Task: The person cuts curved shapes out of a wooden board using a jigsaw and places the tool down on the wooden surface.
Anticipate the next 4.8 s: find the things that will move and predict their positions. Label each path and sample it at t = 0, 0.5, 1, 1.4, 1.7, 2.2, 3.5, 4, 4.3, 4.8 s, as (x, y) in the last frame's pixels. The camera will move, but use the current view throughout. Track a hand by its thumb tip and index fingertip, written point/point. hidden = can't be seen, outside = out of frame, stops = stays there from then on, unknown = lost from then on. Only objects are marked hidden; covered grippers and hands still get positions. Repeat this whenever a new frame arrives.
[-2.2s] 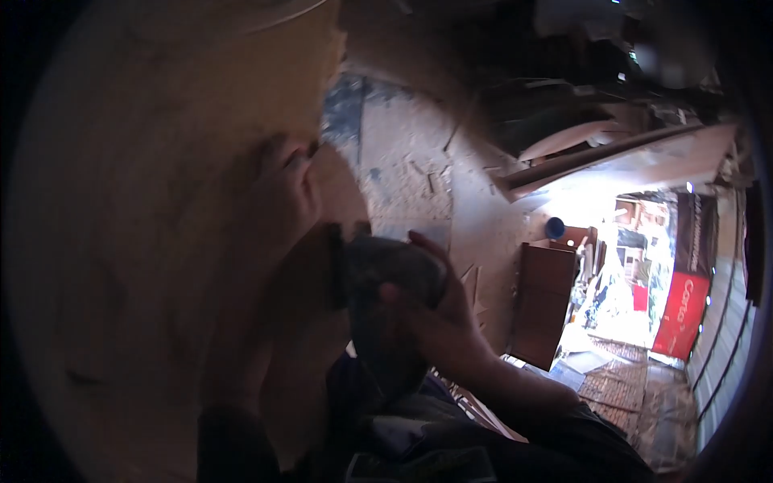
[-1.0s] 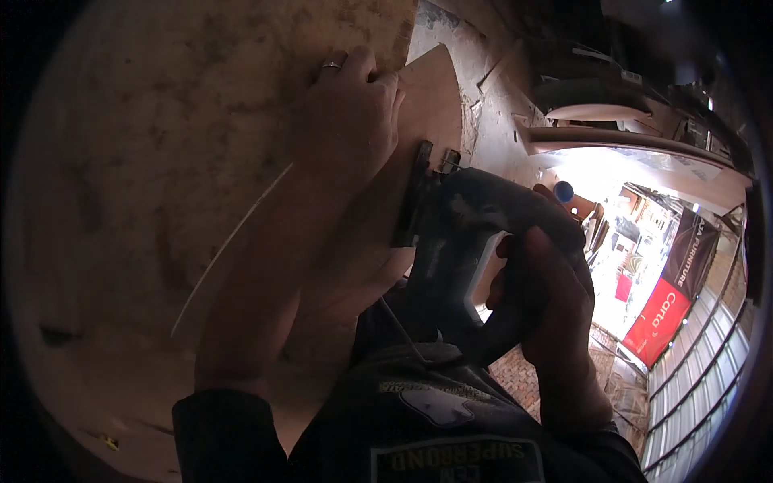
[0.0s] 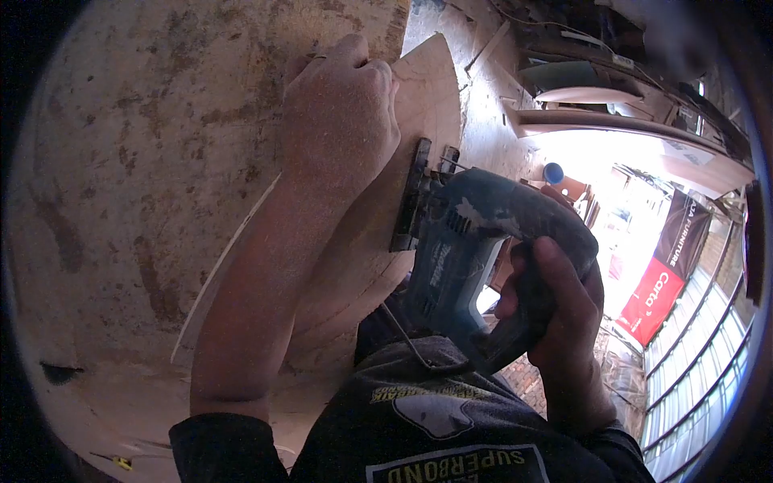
blue corded jigsaw: (486, 254) (487, 245) (490, 245) (494, 246) (494, 244) (500, 237) (500, 227) (500, 221) (501, 218) (500, 212)
left hand: (392, 82)/(377, 83) (390, 79)/(376, 87) (387, 82)/(373, 85) (387, 84)/(374, 86) (387, 85)/(374, 88) (389, 82)/(374, 86) (375, 85)/(362, 98) (366, 101)/(361, 102) (370, 90)/(361, 96) (365, 104)/(358, 98)
right hand: (548, 240)/(542, 197) (548, 234)/(543, 191) (550, 235)/(544, 188) (553, 236)/(545, 190) (552, 235)/(547, 187) (556, 227)/(550, 176) (555, 224)/(551, 172) (558, 216)/(550, 164) (560, 209)/(551, 160) (559, 206)/(550, 156)

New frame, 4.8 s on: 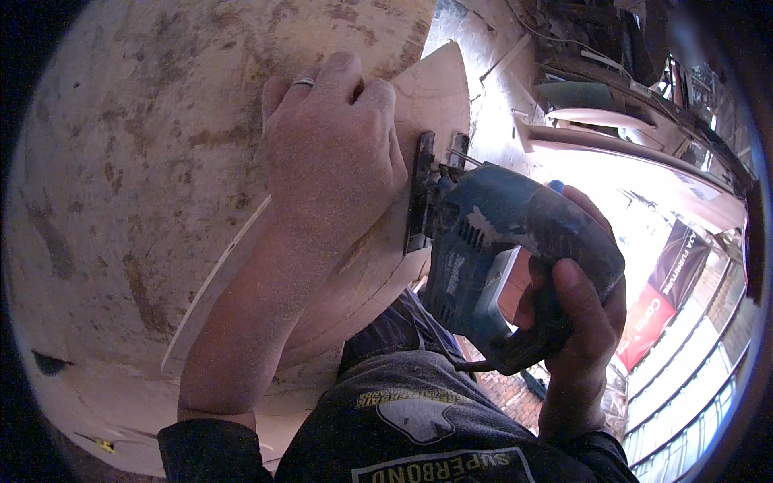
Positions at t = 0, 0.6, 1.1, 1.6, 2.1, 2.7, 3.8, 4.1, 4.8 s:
blue corded jigsaw: (507, 251) (510, 243) (511, 240) (515, 234) (517, 232) (524, 224) (531, 217) (522, 219) (509, 243)
semicircular plywood board: (345, 248) (344, 245) (343, 246) (342, 243) (341, 246) (341, 245) (341, 249) (340, 231) (353, 245)
left hand: (379, 119)/(372, 111) (382, 117)/(371, 110) (380, 118)/(371, 112) (378, 117)/(369, 106) (377, 119)/(367, 108) (379, 117)/(372, 111) (387, 116)/(376, 112) (393, 115)/(386, 110) (404, 147)/(398, 141)
right hand: (570, 259)/(566, 196) (573, 249)/(571, 185) (573, 254)/(569, 183) (579, 241)/(572, 175) (582, 243)/(576, 171) (594, 226)/(585, 160) (595, 218)/(587, 142) (567, 211)/(564, 155) (559, 250)/(559, 198)

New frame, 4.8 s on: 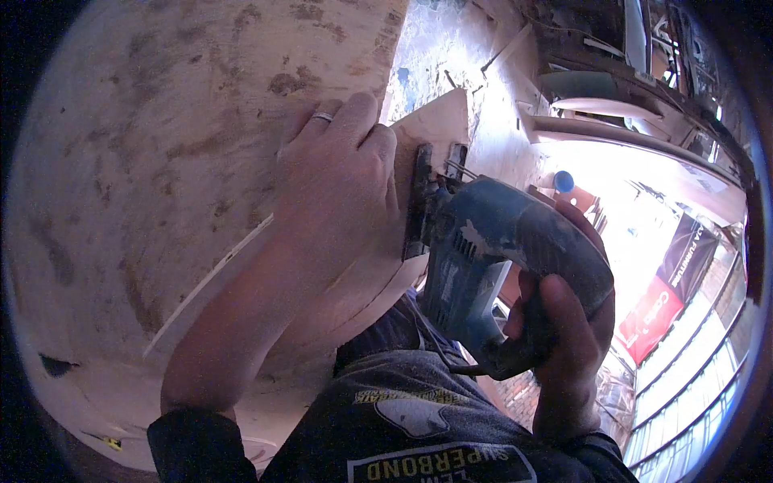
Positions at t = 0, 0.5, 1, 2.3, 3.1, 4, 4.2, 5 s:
blue corded jigsaw: (499, 263) (504, 259) (510, 260) (518, 251) (522, 244) (524, 235) stops
semicircular plywood board: (332, 266) (337, 264) (335, 270) (329, 273) (324, 277) stops
left hand: (384, 158)/(377, 151) (380, 163)/(373, 159) (376, 174)/(375, 159) (378, 171)/(374, 160) (383, 182)/(373, 164) stops
right hand: (553, 276)/(559, 209) (554, 277)/(560, 207) (558, 283)/(569, 204) (582, 263)/(579, 186) (585, 255)/(583, 172) (586, 251)/(584, 156) (589, 249)/(586, 152) (596, 251)/(585, 147)

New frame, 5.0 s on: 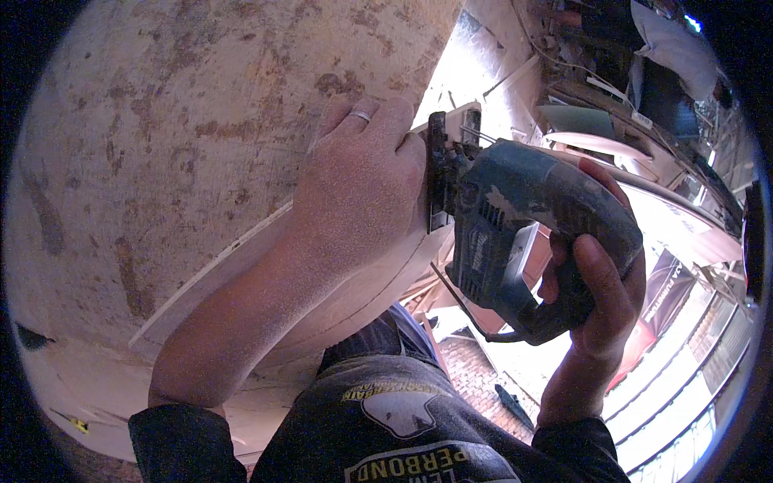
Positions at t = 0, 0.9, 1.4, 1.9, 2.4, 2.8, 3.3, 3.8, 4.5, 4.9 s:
blue corded jigsaw: (529, 227) (531, 232) (532, 226) (530, 219) (529, 214) (528, 217) (531, 218) (534, 224) (542, 231) (552, 230)
semicircular plywood board: (338, 258) (337, 264) (336, 263) (335, 261) (336, 259) (336, 261) (336, 264) (337, 269) stops
left hand: (408, 177)/(402, 157) (412, 184)/(405, 157) (411, 180)/(401, 160) (417, 183)/(404, 159) (424, 190)/(405, 157) (419, 187)/(403, 159) (422, 188)/(405, 164) (417, 188)/(408, 166) (429, 195)/(419, 170) (436, 187)/(426, 152)
right hand: (587, 241)/(580, 168) (595, 239)/(588, 163) (597, 233)/(589, 158) (598, 223)/(589, 154) (600, 216)/(590, 146) (602, 219)/(592, 150) (605, 213)/(604, 147) (609, 224)/(600, 152) (619, 241)/(603, 161) (619, 230)/(612, 154)

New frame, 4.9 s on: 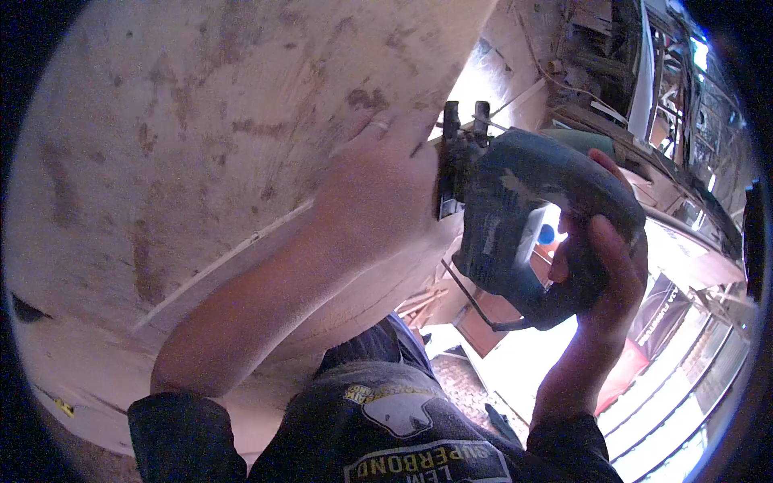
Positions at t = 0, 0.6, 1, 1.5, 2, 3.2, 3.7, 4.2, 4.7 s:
blue corded jigsaw: (535, 215) (596, 297) (574, 309) (588, 278) (649, 251) hidden hidden hidden hidden
semicircular plywood board: (344, 258) (334, 248) (324, 223) (234, 231) (166, 238) (176, 256) (171, 235) (158, 217) (167, 272)
left hand: (437, 185)/(430, 154) (454, 284)/(471, 253) (392, 301)/(389, 283) (312, 322)/(359, 299) (273, 329)/(308, 284) (397, 355)/(374, 367) (227, 435)/(219, 445) (204, 440)/(211, 459) (192, 422)/(195, 422)
right hand: (599, 220)/(596, 161) (642, 303)/(637, 280) (613, 323)/(611, 309) (622, 286)/(616, 273) (674, 254)/(679, 225) unknown

